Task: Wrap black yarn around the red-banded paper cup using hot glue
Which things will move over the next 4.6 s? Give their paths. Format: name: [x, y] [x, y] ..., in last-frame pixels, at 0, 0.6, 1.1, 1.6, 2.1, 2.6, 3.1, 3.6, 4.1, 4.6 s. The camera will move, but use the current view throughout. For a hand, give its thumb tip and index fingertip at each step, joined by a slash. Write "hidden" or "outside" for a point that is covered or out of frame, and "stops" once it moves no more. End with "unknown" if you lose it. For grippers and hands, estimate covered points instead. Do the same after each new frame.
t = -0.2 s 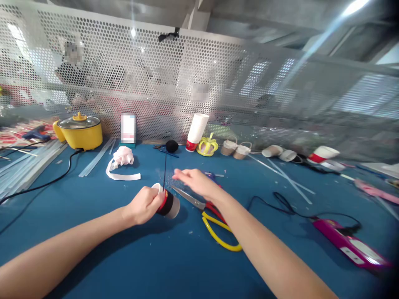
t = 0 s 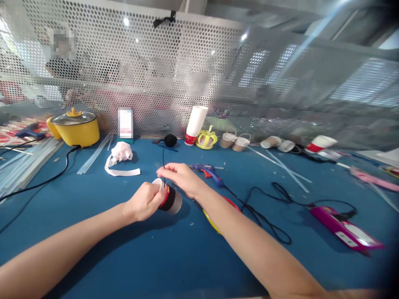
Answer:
red-banded paper cup wrapped in black yarn: [169, 198] [167, 201] [171, 205] [172, 205] [173, 204] [173, 205] [171, 205] [171, 204] [169, 187] [168, 195]
left hand: [167, 187]/[155, 201] [164, 181]/[156, 195] [168, 186]/[158, 201] [169, 186]/[157, 202] [165, 189]/[153, 205] [166, 191]/[153, 207] [165, 190]/[152, 206] [163, 193]/[154, 207] [162, 179]/[165, 189] [170, 186]/[169, 194]
right hand: [157, 170]/[158, 177] [174, 164]/[175, 172] [173, 167]/[176, 175] [171, 170]/[174, 180] [168, 174]/[171, 184] [165, 177]/[172, 187] [162, 180]/[171, 189] [163, 175]/[169, 187] [173, 175]/[168, 181] [173, 189]/[162, 180]

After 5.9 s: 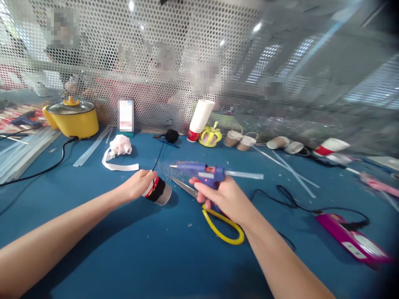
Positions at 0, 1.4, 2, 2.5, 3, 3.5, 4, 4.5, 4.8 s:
blue hot glue gun: [204, 174] [183, 198] [189, 193] [191, 192] [191, 187] [188, 192] [184, 200] [182, 202] [189, 190]
right hand: [194, 181]/[193, 183] [182, 203]/[184, 209] [184, 200]/[188, 205] [185, 200]/[192, 210] [186, 196]/[194, 208] [185, 198]/[191, 206] [184, 205]/[187, 213] [183, 205]/[185, 212] [185, 198]/[190, 207]

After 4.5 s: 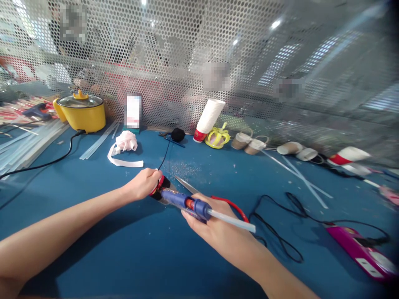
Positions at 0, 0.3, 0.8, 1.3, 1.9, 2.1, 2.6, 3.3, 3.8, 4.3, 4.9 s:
red-banded paper cup wrapped in black yarn: [160, 188] [162, 190] [165, 189] [166, 190] [167, 191] [165, 191] [172, 196] [174, 197] [174, 196] [167, 188] [172, 205]
blue hot glue gun: [188, 203] [196, 192] [214, 157] [215, 161] [216, 170] stops
left hand: [162, 172]/[156, 182] [162, 172]/[156, 182] [162, 173]/[156, 183] [163, 174]/[157, 185] [167, 171]/[159, 182] [164, 171]/[158, 182] [172, 176]/[162, 190] [170, 180]/[160, 195] [168, 177]/[160, 191] [168, 167]/[164, 179] [177, 185]/[168, 201]
right hand: [188, 206]/[190, 214] [190, 200]/[195, 209] [207, 161]/[211, 168] [188, 158]/[189, 168] [176, 159]/[175, 167] [176, 159]/[176, 169] [175, 161]/[177, 171] [171, 167]/[175, 179] [173, 163]/[171, 178] [168, 199]/[169, 176] [179, 170]/[171, 175]

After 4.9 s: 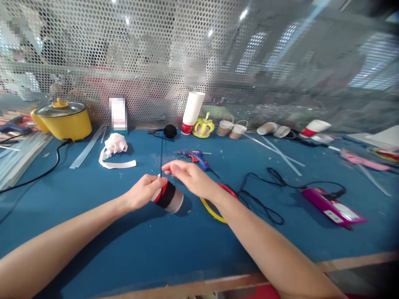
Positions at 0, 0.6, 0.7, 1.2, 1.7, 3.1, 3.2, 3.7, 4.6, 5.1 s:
red-banded paper cup wrapped in black yarn: [168, 196] [165, 190] [165, 189] [163, 187] stops
blue hot glue gun: [195, 156] [195, 149] [197, 143] [199, 172] [191, 185] [191, 178] [191, 178] [193, 180] [190, 186] [189, 187]
left hand: [170, 178]/[163, 194] [163, 174]/[159, 191] [163, 174]/[158, 191] [160, 171]/[153, 186] stops
right hand: [169, 162]/[163, 170] [199, 160]/[198, 153] [199, 158]/[197, 152] [192, 184]/[199, 192] [187, 195]/[197, 205] [187, 188]/[189, 192] [187, 189]/[189, 193] [188, 190]/[193, 198] [187, 194]/[184, 193] [188, 197]/[193, 203]

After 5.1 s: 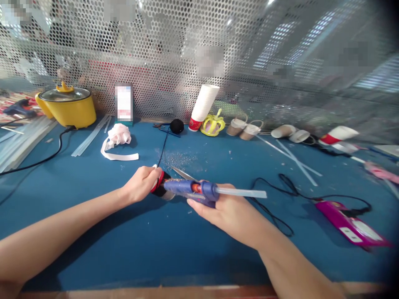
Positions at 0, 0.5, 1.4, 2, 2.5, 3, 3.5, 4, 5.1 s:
red-banded paper cup wrapped in black yarn: [162, 185] [165, 186] [167, 186] [168, 187] [166, 188] [168, 190] [171, 193] [169, 190] [168, 189]
blue hot glue gun: [195, 189] [199, 175] [204, 157] stops
left hand: [161, 168]/[153, 182] [162, 171]/[151, 186] [165, 172]/[153, 189] [166, 166]/[155, 181] [165, 167]/[155, 181] [167, 169]/[156, 184] [167, 172]/[153, 189] [168, 170]/[155, 190] [169, 170]/[152, 186]
right hand: [191, 198]/[195, 205] [192, 186]/[199, 198] [169, 151]/[171, 165] [174, 152]/[176, 160] [177, 152]/[178, 160] [176, 152]/[178, 161] [171, 160]/[173, 169] [181, 127]/[182, 124] unknown

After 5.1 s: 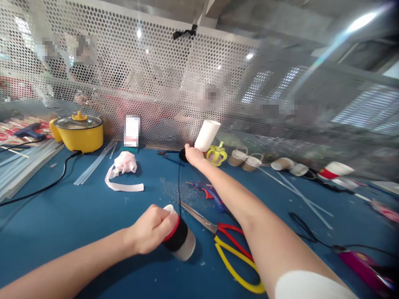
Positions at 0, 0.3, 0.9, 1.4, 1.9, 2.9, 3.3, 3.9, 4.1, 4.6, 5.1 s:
red-banded paper cup wrapped in black yarn: [178, 236] [178, 237] [178, 235] [178, 236] [178, 237] [191, 203] [174, 206] [167, 186] [169, 190] [170, 195] [170, 197]
ball of black yarn: [185, 155] [186, 154] [184, 154] hidden hidden [197, 161] stops
red and yellow handled scissors: [216, 232] [216, 232] [216, 232] [216, 232] [216, 232] [216, 232] [216, 232] [230, 229] [254, 222] [217, 211] [218, 217]
left hand: [179, 211]/[160, 229] [179, 212]/[160, 229] [178, 211]/[161, 230] [179, 213]/[162, 230] [178, 215]/[161, 232] [175, 199]/[170, 192] [187, 221]/[180, 206] [170, 192]/[163, 181] [173, 196]/[165, 186] [175, 199]/[167, 191] [174, 199]/[167, 192]

